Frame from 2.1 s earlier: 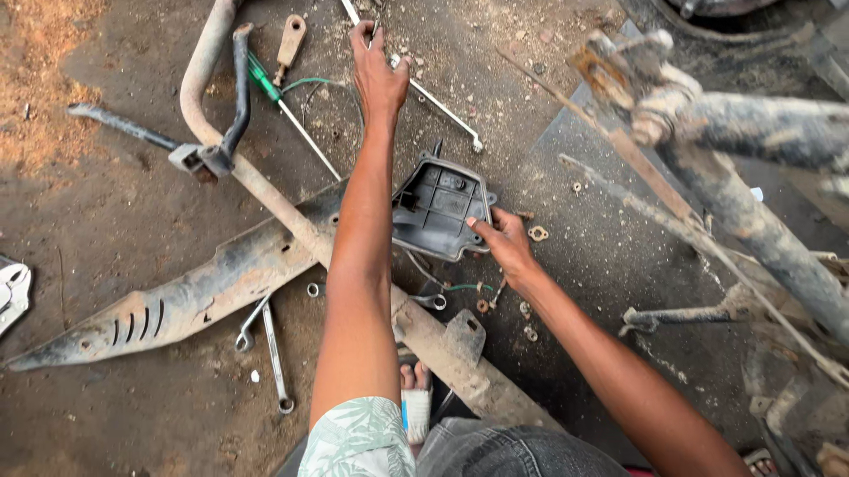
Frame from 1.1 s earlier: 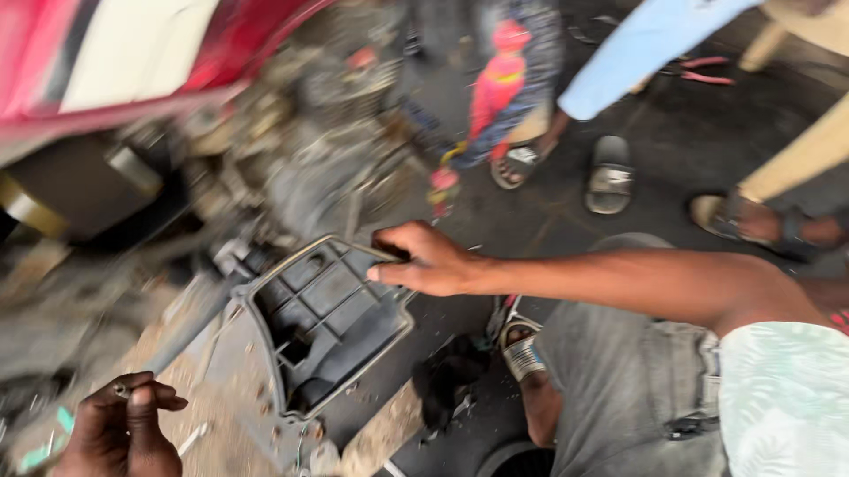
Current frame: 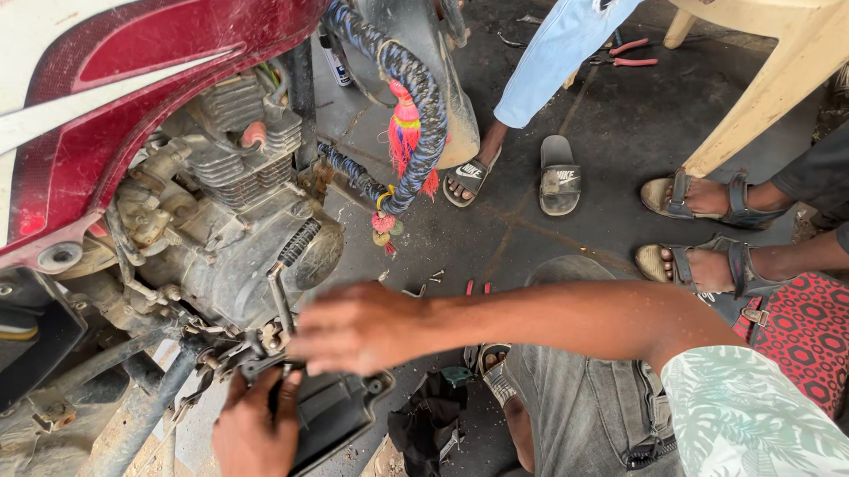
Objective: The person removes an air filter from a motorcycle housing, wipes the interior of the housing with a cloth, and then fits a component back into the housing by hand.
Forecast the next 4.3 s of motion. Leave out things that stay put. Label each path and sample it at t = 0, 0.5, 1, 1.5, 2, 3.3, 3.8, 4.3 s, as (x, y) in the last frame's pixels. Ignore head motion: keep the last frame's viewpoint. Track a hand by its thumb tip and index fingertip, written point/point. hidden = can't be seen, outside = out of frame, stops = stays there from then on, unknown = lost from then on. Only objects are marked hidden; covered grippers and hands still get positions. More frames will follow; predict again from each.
black plastic air filter cover: (316, 408) (336, 418) (333, 411) (338, 392) (318, 347) (325, 390) (300, 363) (308, 358)
left hand: (292, 378)/(278, 367) (311, 394)/(310, 375) (319, 371)/(313, 352) (328, 355)/(314, 347) outside outside outside/(300, 471) (203, 396)/(254, 348)
right hand: (315, 377)/(292, 346) (347, 382)/(313, 380) (337, 362)/(313, 355) (332, 353)/(320, 341) (316, 318)/(298, 308) (325, 356)/(314, 343) (328, 348)/(306, 328) (320, 313)/(317, 298)

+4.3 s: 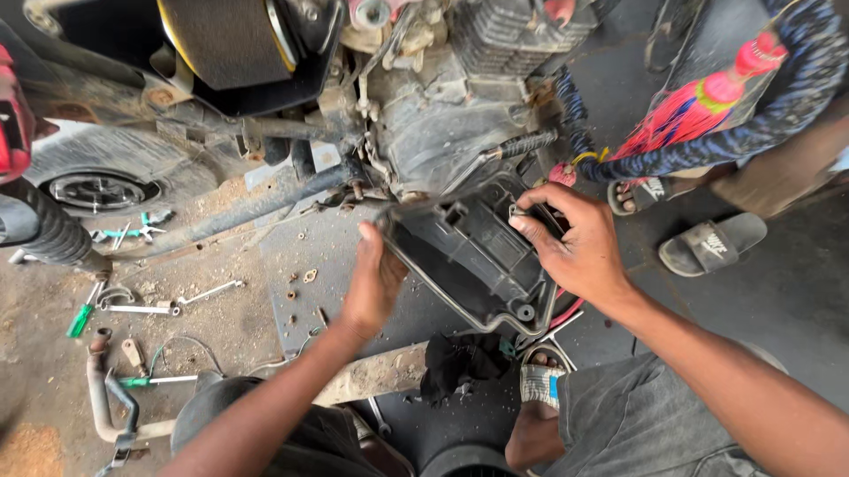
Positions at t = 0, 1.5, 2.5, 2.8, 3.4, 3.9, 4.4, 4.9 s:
black plastic air filter cover: (470, 252) (461, 313) (466, 309) (467, 309) (469, 315) (470, 308) (463, 296) (455, 283)
small thin metal tool: (520, 211) (485, 252) (491, 247) (491, 256) (490, 250) (492, 250) (486, 246) (498, 248)
left hand: (379, 218)/(424, 210) (454, 244)/(444, 238) (452, 234)/(436, 231) (450, 236)/(444, 229) (456, 249)/(470, 226) (443, 234)/(449, 229) (427, 222)/(435, 219) (407, 206)/(432, 210)
right hand: (510, 223)/(518, 208) (498, 261)/(485, 245) (500, 259)/(495, 242) (500, 263)/(493, 246) (504, 253)/(492, 244) (501, 253)/(495, 250) (498, 247)/(494, 246) (516, 243)/(503, 247)

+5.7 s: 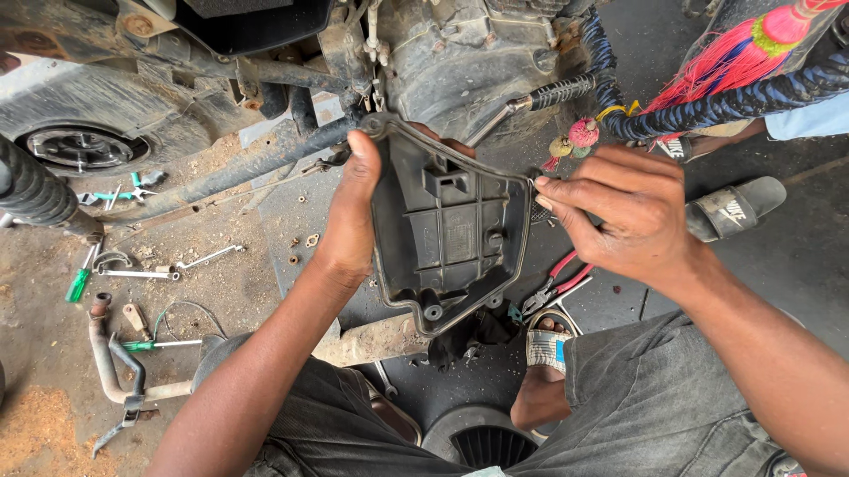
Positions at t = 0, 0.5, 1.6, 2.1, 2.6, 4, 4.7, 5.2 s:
black plastic air filter cover: (447, 228) (442, 216) (417, 195) (424, 200) (422, 195) (414, 189) (404, 178) (396, 169)
small thin metal tool: (537, 191) (535, 181) (521, 199) (526, 189) (523, 193) (521, 204) (515, 205) (494, 226)
left hand: (356, 137)/(441, 145) (335, 129)/(422, 129) (278, 118)/(381, 102) (291, 121)/(386, 110) (289, 117)/(386, 109) (284, 113)/(378, 97) (270, 116)/(362, 94) (260, 121)/(340, 87)
right hand: (544, 197)/(543, 192) (536, 192)/(541, 182) (520, 209)/(513, 180) (526, 201)/(522, 172) (522, 205)/(517, 174) (524, 212)/(516, 186) (516, 216)/(511, 190) (490, 236)/(490, 216)

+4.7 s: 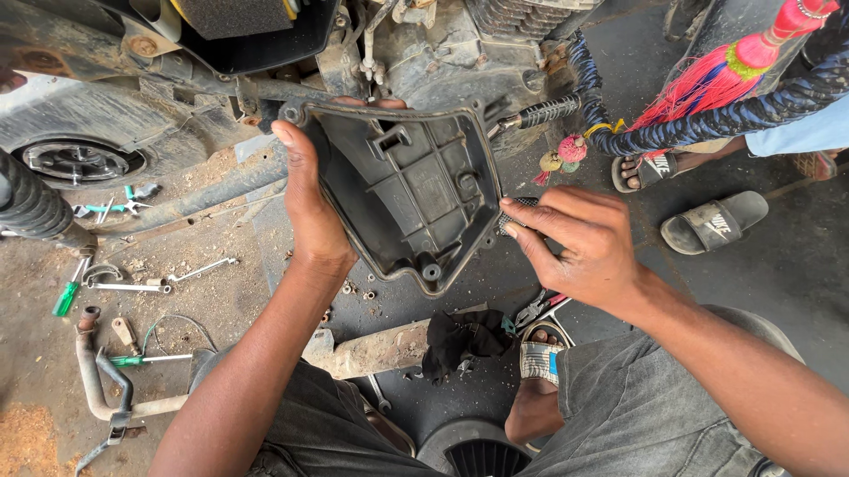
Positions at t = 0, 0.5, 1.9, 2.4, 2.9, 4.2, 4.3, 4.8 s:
black plastic air filter cover: (403, 189) (396, 180) (393, 158) (419, 165) (424, 163) (401, 113) (448, 140) (478, 154)
small thin metal tool: (509, 216) (489, 236) (478, 248) (530, 231) (510, 224) (613, 166) stops
left hand: (277, 130)/(363, 110) (267, 134)/(343, 103) (257, 142)/(322, 109) (307, 120)/(358, 98) (302, 124)/(352, 102) (416, 185)/(405, 125) (426, 194)/(430, 129) (435, 199)/(444, 139)
right hand: (511, 226)/(505, 201) (486, 246)/(485, 227) (472, 243)/(486, 248) (518, 235)/(531, 238) (502, 224)/(490, 228) (584, 177)/(596, 151) (584, 175)/(595, 152) (591, 174)/(596, 151)

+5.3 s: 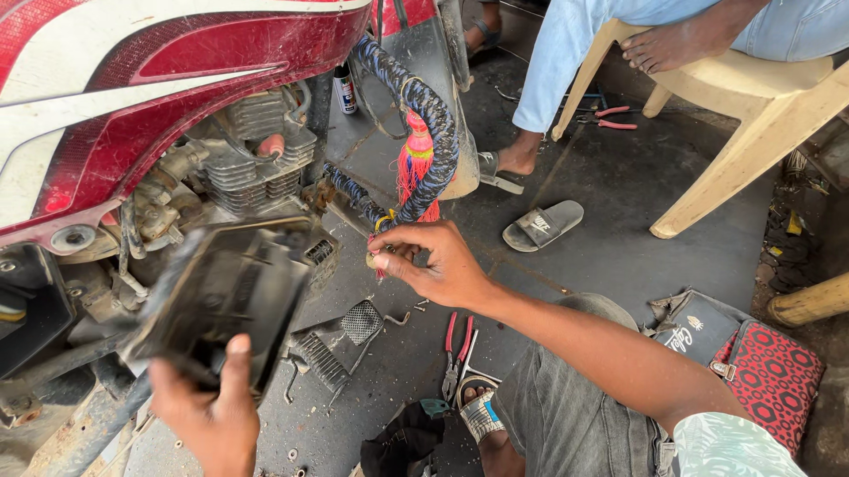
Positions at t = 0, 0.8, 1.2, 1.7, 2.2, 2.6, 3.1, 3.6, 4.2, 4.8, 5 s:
black plastic air filter cover: (232, 302) (260, 304) (263, 303) (248, 291) (259, 292) (260, 289) (272, 276) stops
small thin metal tool: (382, 249) (360, 252) (362, 255) (356, 260) (350, 261) (347, 251) (358, 246) (351, 214) (350, 216) (351, 215) (347, 233)
left hand: (241, 338)/(200, 330) (262, 329)/(238, 314) (265, 323)/(241, 318) (250, 315)/(225, 308) (258, 310)/(235, 303) (255, 305)/(215, 304) (261, 303)/(243, 296) (265, 300)/(248, 294) (272, 300)/(250, 296) (273, 301)/(248, 295) (271, 300)/(243, 293)
right hand: (380, 263)/(371, 247) (372, 260)/(356, 239) (367, 260)/(361, 248) (364, 267)/(358, 254) (357, 268)/(348, 254) (360, 260)/(349, 246) (365, 248)/(358, 237) (354, 222)/(350, 209) (351, 226)/(351, 214) (352, 226)/(355, 216) (349, 241)/(349, 231)

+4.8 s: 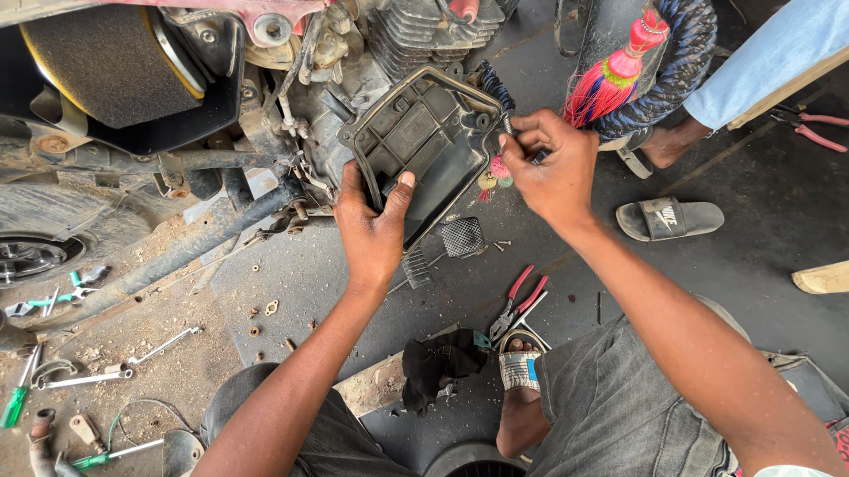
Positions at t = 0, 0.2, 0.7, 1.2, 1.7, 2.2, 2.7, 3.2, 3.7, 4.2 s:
black plastic air filter cover: (422, 148) (422, 147) (417, 144) (406, 148) (380, 148) (380, 150) (377, 140) (395, 137) stops
small thin metal tool: (508, 126) (496, 143) (493, 153) (480, 150) (468, 157) (457, 171) (455, 181) (453, 192) (451, 204) (459, 195)
left hand: (411, 176)/(386, 162) (412, 173)/(386, 157) (406, 170)/(380, 156) (392, 175)/(374, 169) (376, 181)/(358, 154) (376, 182)/(352, 150) (370, 179)/(328, 164) (377, 175)/(352, 159) (381, 171)/(360, 155) (381, 172)/(368, 158)
right hand: (503, 137)/(511, 129) (494, 152)/(500, 141) (494, 161)/(494, 146) (485, 166)/(474, 135) (473, 179)/(470, 140) (462, 190)/(460, 155) (461, 194)/(454, 158) (469, 186)/(461, 158) (457, 204)/(456, 194) (465, 201)/(468, 193)

